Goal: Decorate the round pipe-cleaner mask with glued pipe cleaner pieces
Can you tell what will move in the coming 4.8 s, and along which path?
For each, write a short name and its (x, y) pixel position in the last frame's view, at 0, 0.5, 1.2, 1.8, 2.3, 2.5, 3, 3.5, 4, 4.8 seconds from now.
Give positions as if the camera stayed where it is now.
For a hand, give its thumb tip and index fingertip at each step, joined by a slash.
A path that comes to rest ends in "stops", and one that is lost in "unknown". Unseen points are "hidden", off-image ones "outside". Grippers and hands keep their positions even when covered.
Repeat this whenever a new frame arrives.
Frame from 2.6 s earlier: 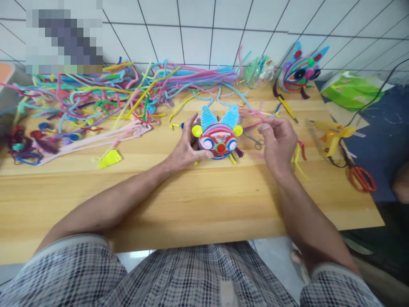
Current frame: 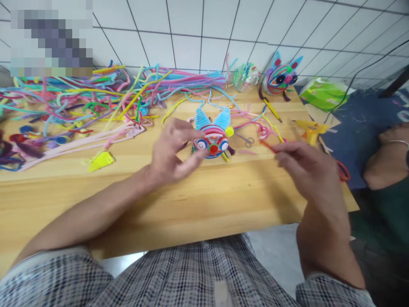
short red pipe cleaner piece: (268, 147) (219, 165) (220, 162) (221, 159) (218, 152) (214, 138) stops
left hand: (206, 155)/(204, 137) (217, 167)/(220, 165) (217, 165)/(218, 162) (216, 162)/(216, 161) (213, 154)/(213, 152) (204, 139)/(202, 135) (202, 143)/(207, 138) (206, 147)/(209, 141) stops
right hand: (275, 153)/(272, 150) (222, 162)/(219, 165) (223, 160)/(220, 166) (223, 158)/(219, 160) (227, 148)/(222, 151) (230, 138)/(226, 140) (226, 137)/(221, 140) stops

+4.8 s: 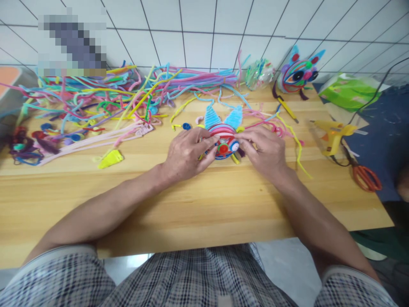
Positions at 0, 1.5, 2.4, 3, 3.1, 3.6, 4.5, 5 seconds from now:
short red pipe cleaner piece: (226, 137) (243, 188) (249, 185) (244, 179) (240, 171) (240, 175) (233, 172) (239, 176)
small metal scissors: hidden (258, 141) (254, 178) (241, 190) (247, 188) (237, 189) (240, 188) (245, 199)
left hand: (215, 147)/(218, 139) (234, 184)/(233, 191) (242, 190)/(241, 191) (242, 186)/(237, 189) (238, 180)/(234, 183) (231, 178)/(230, 186) (233, 179)/(231, 188) (235, 181)/(232, 190)
right hand: (238, 139)/(229, 140) (265, 149)/(260, 145) (253, 188)/(250, 186) (237, 202)/(237, 192) (237, 199)/(239, 188) (234, 194)/(234, 189) (239, 194)/(238, 196) (238, 203)/(238, 198)

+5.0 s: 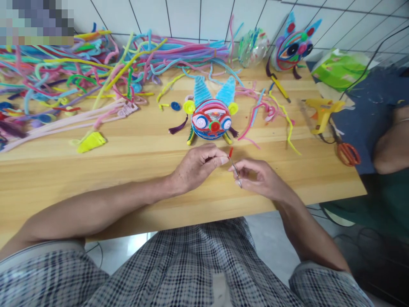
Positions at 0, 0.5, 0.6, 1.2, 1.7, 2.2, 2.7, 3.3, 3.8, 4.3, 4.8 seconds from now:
short red pipe cleaner piece: (231, 153) (237, 162) (237, 162) (230, 167) (231, 167) (233, 172) (228, 159) (228, 155) (229, 155) (231, 159) (229, 152)
small metal scissors: (236, 174) (239, 173) (241, 175) (240, 179) (241, 180) (245, 172) (266, 132) (270, 136) stops
left hand: (227, 159)/(224, 168) (238, 167)/(233, 161) (239, 169)/(240, 158) (245, 179)/(228, 175) (243, 179)/(222, 176) (244, 183)/(224, 181) (233, 164)/(226, 167) (233, 161)/(232, 159) (240, 163)/(223, 163) (242, 165)/(225, 168) (224, 157)/(225, 161)
right hand: (230, 181)/(230, 177) (239, 189)/(232, 181) (242, 190)/(233, 182) (244, 195)/(234, 188) (246, 197)/(233, 188) (247, 188)/(239, 182) (263, 142)/(265, 140) (232, 158)/(237, 147) (244, 151)/(236, 143) (234, 157)/(233, 161) (234, 152)/(233, 152)

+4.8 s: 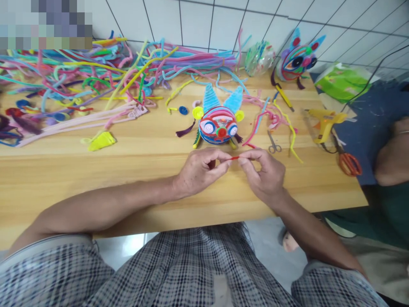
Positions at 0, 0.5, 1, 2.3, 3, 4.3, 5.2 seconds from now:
yellow hot glue gun: (326, 120) (326, 120) (326, 120) (326, 120) (326, 120) (297, 116) (272, 135)
left hand: (229, 162)/(230, 166) (231, 163)/(234, 164) (231, 160)/(234, 165) (231, 155)/(221, 151) (210, 137)/(190, 101) (221, 146)/(212, 110) (223, 147)/(213, 116)
right hand: (239, 158)/(238, 157) (239, 161)/(236, 164) (237, 159)/(237, 162) (245, 158)/(242, 163) (306, 140)/(306, 148) (267, 132)/(267, 129) (255, 143)/(252, 143)

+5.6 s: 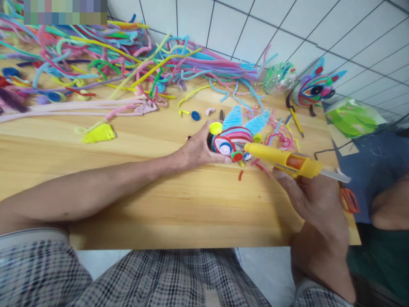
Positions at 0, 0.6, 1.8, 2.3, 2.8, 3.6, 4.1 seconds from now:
yellow hot glue gun: (286, 161) (286, 160) (286, 161) (298, 161) (294, 160) (293, 160) (293, 157)
right hand: (271, 170)/(269, 168) (270, 170)/(268, 167) (271, 171)/(267, 165) (281, 170)/(282, 179) (277, 170)/(281, 176) (277, 170)/(275, 174) (280, 168)/(286, 177)

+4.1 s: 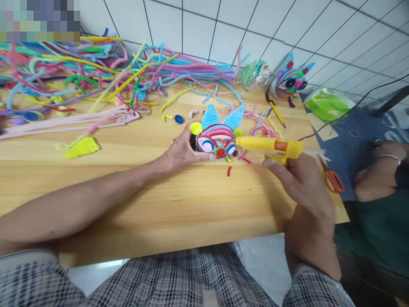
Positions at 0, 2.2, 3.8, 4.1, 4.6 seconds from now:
short red pipe cleaner piece: (229, 171) (222, 140) stops
yellow hot glue gun: (272, 148) (308, 137) stops
right hand: (262, 159)/(270, 167) (232, 138)/(224, 138) (235, 146)/(220, 141) (231, 148)/(216, 142) (232, 148)/(218, 137)

